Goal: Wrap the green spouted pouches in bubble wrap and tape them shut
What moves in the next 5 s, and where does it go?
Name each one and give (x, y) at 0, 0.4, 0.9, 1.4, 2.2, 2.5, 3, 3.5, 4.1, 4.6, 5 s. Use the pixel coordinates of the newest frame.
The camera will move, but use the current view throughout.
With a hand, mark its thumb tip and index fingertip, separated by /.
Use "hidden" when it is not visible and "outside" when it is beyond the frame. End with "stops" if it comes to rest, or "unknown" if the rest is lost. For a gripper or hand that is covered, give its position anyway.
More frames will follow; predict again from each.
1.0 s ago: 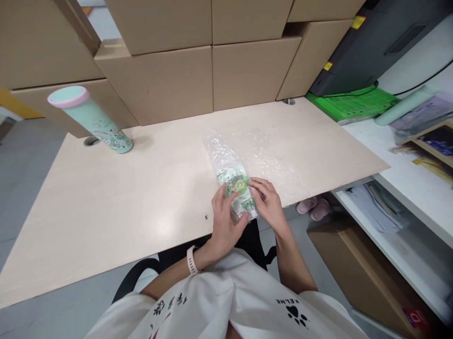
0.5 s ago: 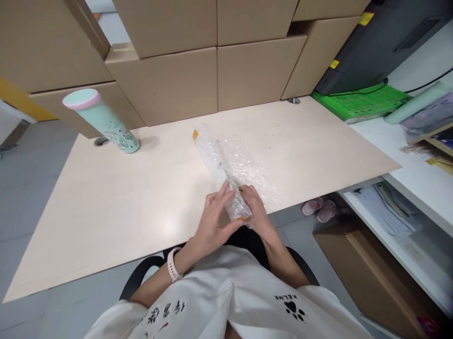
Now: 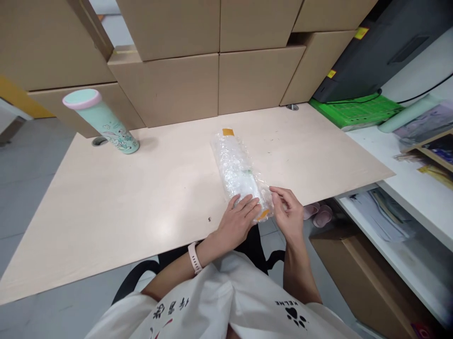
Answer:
green and white spouted pouch: (244, 189) (243, 188) (232, 194) (225, 203) (223, 203) (220, 202) (216, 228) (224, 227) (202, 201) (201, 195) (203, 199)
clear bubble wrap sheet with orange tape: (239, 174) (238, 172) (229, 176) (225, 188) (220, 187) (217, 187) (205, 202) (221, 223) (200, 201) (199, 195) (201, 200)
left hand: (254, 219)/(268, 206) (251, 229)/(264, 213) (237, 230)/(255, 223) (222, 237)/(239, 232) (225, 235)/(242, 225) (222, 235)/(234, 228) (188, 204)/(215, 195) (201, 224)/(216, 190) (198, 196)/(184, 173) (219, 222)/(202, 186) (217, 225)/(200, 191)
right hand: (274, 196)/(266, 189) (256, 202)/(247, 197) (244, 213)/(235, 204) (261, 213)/(260, 218) (239, 218)/(240, 204) (233, 211)/(227, 200) (225, 228)/(218, 214) (235, 230)/(230, 219) (206, 203)/(203, 181) (204, 203)/(202, 180) (207, 204)/(209, 179)

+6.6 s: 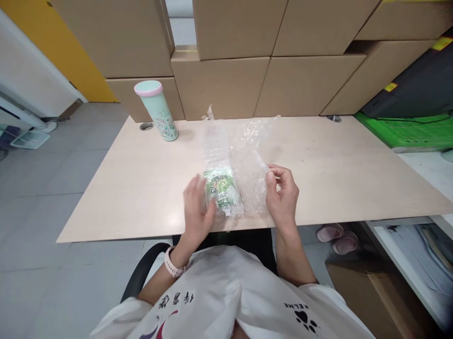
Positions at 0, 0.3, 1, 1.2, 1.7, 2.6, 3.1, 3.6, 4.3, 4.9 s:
green and white spouted pouch: (223, 189) (219, 183) (215, 187) (215, 187) (231, 190) (218, 198) (217, 200) (242, 198) (246, 191) (247, 193)
clear bubble wrap sheet with orange tape: (237, 168) (238, 164) (257, 170) (273, 176) (271, 177) (269, 180) (267, 177) (277, 176) (283, 173) (280, 172)
left hand: (214, 198)/(208, 178) (231, 206)/(237, 198) (195, 207)/(179, 190) (204, 206)/(191, 186) (218, 212)/(225, 204) (194, 210)/(191, 200) (205, 211)/(196, 199) (246, 233)/(248, 212) (257, 219)/(259, 222) (256, 219)/(256, 204)
right hand: (269, 174)/(266, 174) (269, 176)/(266, 176) (327, 178)/(324, 177) (353, 180)/(361, 178) (242, 192)/(242, 183) (225, 208)/(219, 202) (224, 209)/(225, 192) (241, 207)/(237, 210) (262, 189)/(257, 183) (263, 183)/(264, 188)

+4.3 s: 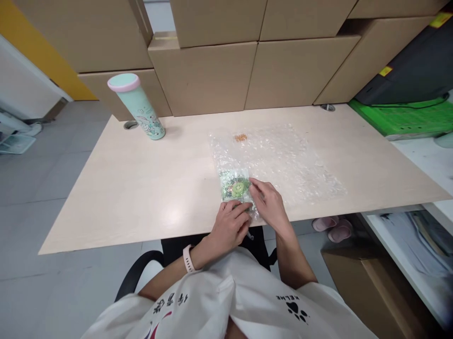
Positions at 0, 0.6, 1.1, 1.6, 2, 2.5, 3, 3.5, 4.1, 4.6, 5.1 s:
green and white spouted pouch: (236, 190) (237, 191) (235, 190) (237, 183) (242, 185) (236, 187) (246, 186) (249, 187) (250, 187) (250, 190) (239, 215)
clear bubble wrap sheet with orange tape: (273, 169) (269, 169) (268, 175) (253, 172) (253, 169) (252, 169) (247, 169) (251, 171) (250, 170) (250, 172) (226, 176)
left hand: (247, 219)/(250, 222) (246, 219)/(246, 203) (232, 214)/(221, 187) (238, 213)/(250, 205) (244, 210)/(255, 204) (237, 212)/(224, 183) (250, 218)/(254, 198) (261, 215)/(262, 205) (259, 215)/(262, 200) (256, 219)/(257, 216) (233, 218)/(244, 183)
right hand: (252, 188)/(247, 181) (253, 181)/(255, 186) (248, 190)/(241, 188) unknown

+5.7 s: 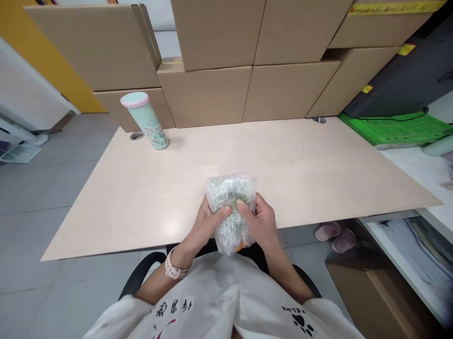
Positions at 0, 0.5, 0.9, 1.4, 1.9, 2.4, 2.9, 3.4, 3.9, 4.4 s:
green and white spouted pouch: (231, 209) (222, 198) (221, 199) (222, 201) (205, 208) (212, 201) (201, 200) (206, 188) (206, 188) (222, 187)
clear bubble wrap sheet with orange tape: (231, 209) (222, 198) (221, 198) (222, 201) (218, 195) (226, 187) (228, 183) (247, 177) (259, 176) (249, 181)
left hand: (232, 206)/(226, 191) (218, 200)/(217, 179) (220, 202)/(219, 181) (214, 217)/(209, 201) (193, 205)/(181, 190) (231, 230)/(224, 202) (192, 216)/(160, 202) (189, 218)/(181, 202) (194, 202)/(195, 205) (204, 218)/(205, 203)
right hand: (239, 201)/(238, 196) (220, 204)/(216, 183) (220, 203)/(215, 182) (240, 203)/(240, 207) (246, 186)/(242, 186) (267, 190)/(270, 192) (275, 195)/(276, 196) (312, 190)/(312, 193) (256, 194)/(255, 185) (216, 213)/(221, 195)

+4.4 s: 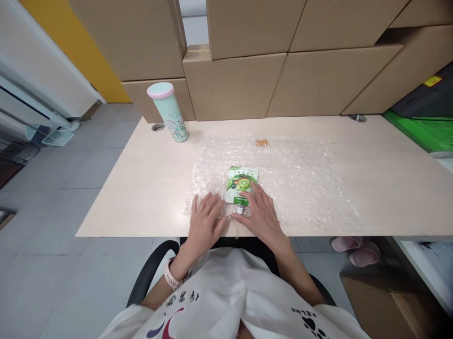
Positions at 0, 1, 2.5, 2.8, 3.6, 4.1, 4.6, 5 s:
green and white spouted pouch: (242, 186) (222, 187) (211, 194) (214, 193) (247, 189) (251, 194) (276, 192) (279, 189)
clear bubble wrap sheet with orange tape: (273, 182) (273, 182) (271, 183) (272, 183) (284, 180) (282, 177) (293, 176) (294, 176)
left hand: (221, 215)/(224, 201) (208, 197)/(210, 189) (195, 199)/(191, 190) (201, 200)/(189, 188) (250, 217)/(260, 209) (248, 218)/(238, 189) (275, 219)/(283, 207) (272, 214)/(282, 205)
right hand: (234, 212)/(240, 194) (230, 210)/(229, 207) (224, 226)/(219, 216) (225, 219)/(220, 210) (263, 212)/(254, 207) (249, 224)/(246, 202) (279, 222)/(275, 223) (290, 219)/(294, 214)

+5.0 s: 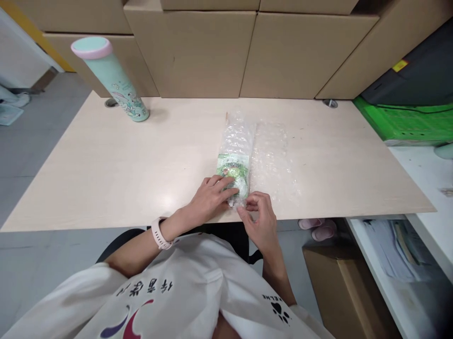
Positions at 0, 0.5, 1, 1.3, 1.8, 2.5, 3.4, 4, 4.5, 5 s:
green and white spouted pouch: (233, 175) (232, 174) (207, 190) (207, 187) (220, 183) (249, 182) (254, 185) (256, 186) (251, 183) (225, 212)
clear bubble wrap sheet with orange tape: (251, 162) (251, 156) (226, 168) (222, 166) (229, 164) (248, 166) (255, 167) (259, 167) (249, 160) (217, 175)
left hand: (229, 200)/(239, 191) (234, 201)/(230, 185) (208, 222)/(202, 211) (215, 216)/(206, 209) (209, 214)/(210, 194) (240, 206)/(259, 202) (255, 213)/(256, 205) (252, 219)/(264, 199) (248, 220)/(262, 206) (207, 183)/(235, 171)
right hand: (241, 205)/(245, 200) (236, 198)/(237, 185) (219, 210)/(217, 198) (221, 203)/(220, 191) (229, 203)/(222, 193) (279, 199)/(286, 189) (272, 201)/(273, 211) (279, 194)/(275, 188) (258, 189)/(258, 185) (238, 214)/(239, 208)

